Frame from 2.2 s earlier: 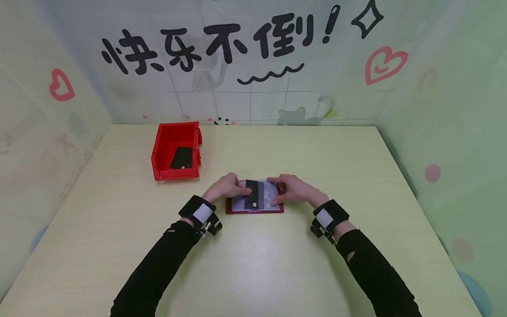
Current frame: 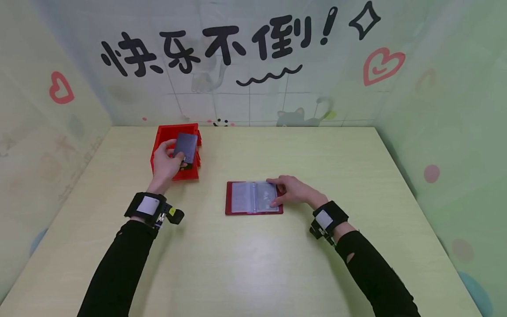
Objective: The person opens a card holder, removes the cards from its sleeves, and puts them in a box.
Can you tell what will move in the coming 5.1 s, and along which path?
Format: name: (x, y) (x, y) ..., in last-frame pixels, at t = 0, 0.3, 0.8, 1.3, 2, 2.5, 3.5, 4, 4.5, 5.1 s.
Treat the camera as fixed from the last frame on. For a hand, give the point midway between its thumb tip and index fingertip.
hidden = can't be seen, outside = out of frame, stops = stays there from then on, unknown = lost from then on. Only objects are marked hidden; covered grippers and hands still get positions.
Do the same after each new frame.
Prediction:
plain black card: (185, 148) (174, 147) (184, 153) (183, 158) stops
left hand: (179, 147) (170, 150) (184, 160) (187, 168) (203, 150) (254, 187) (258, 191) (254, 183) (249, 182) (247, 188)

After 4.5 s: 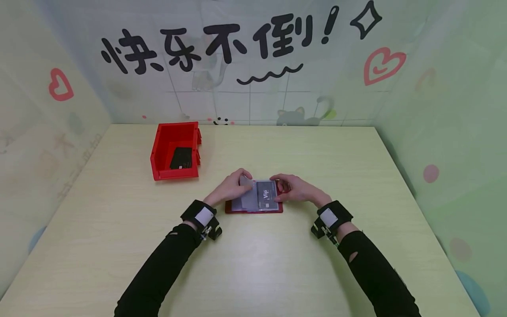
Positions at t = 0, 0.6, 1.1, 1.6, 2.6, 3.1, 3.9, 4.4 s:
black VIP card: (267, 195) (267, 195) (267, 195) (267, 195) (266, 195) (265, 196) (258, 194) (252, 193)
left hand: (249, 181) (247, 187) (252, 191) (252, 187) (253, 192) (252, 192) (249, 189) (244, 185)

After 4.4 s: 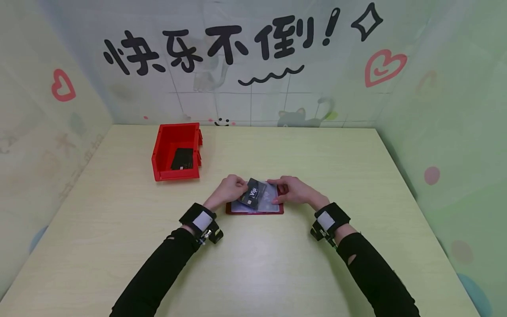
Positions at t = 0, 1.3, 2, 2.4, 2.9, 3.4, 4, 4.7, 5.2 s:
black VIP card: (253, 194) (231, 178) (190, 146) (179, 145) (184, 153) (184, 158) stops
left hand: (245, 186) (226, 172) (185, 145) (178, 146) (185, 156) (188, 166) (187, 161) (253, 186) (262, 194)

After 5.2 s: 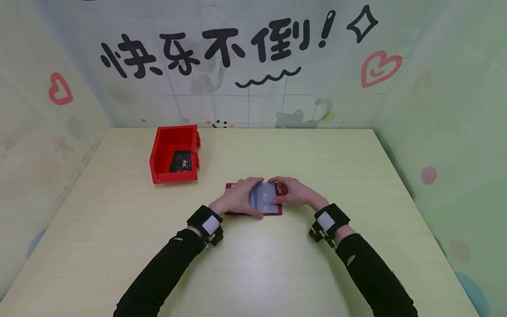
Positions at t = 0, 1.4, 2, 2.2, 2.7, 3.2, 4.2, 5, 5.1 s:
black VIP card: hidden (266, 199) (266, 199) (266, 199) (266, 199) (265, 199) (262, 199) (256, 197) (256, 197)
left hand: (261, 195) (248, 187) (252, 191) (252, 191) (252, 188) (251, 193) (250, 193) (246, 188) (246, 188)

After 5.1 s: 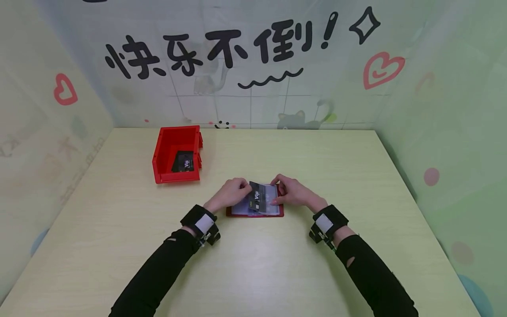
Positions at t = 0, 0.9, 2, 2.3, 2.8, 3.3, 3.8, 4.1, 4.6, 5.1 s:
black VIP card: (257, 197) (247, 193) (215, 166) (195, 154) (175, 151) (185, 157) (185, 159) stops
left hand: (248, 188) (243, 185) (211, 159) (192, 149) (172, 149) (185, 160) (189, 167) (189, 168) (209, 153) (251, 185)

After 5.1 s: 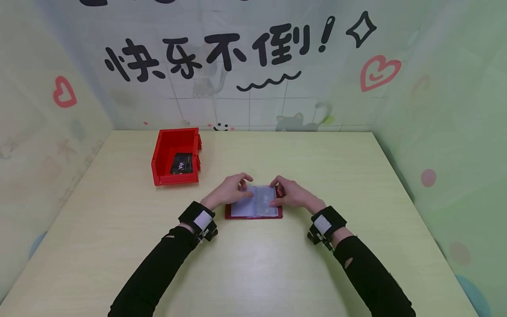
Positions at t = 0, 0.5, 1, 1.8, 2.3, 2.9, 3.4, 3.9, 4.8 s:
left hand: (250, 186) (258, 192) (256, 187) (247, 190) (251, 194) (253, 190) (253, 190) (253, 190) (254, 195)

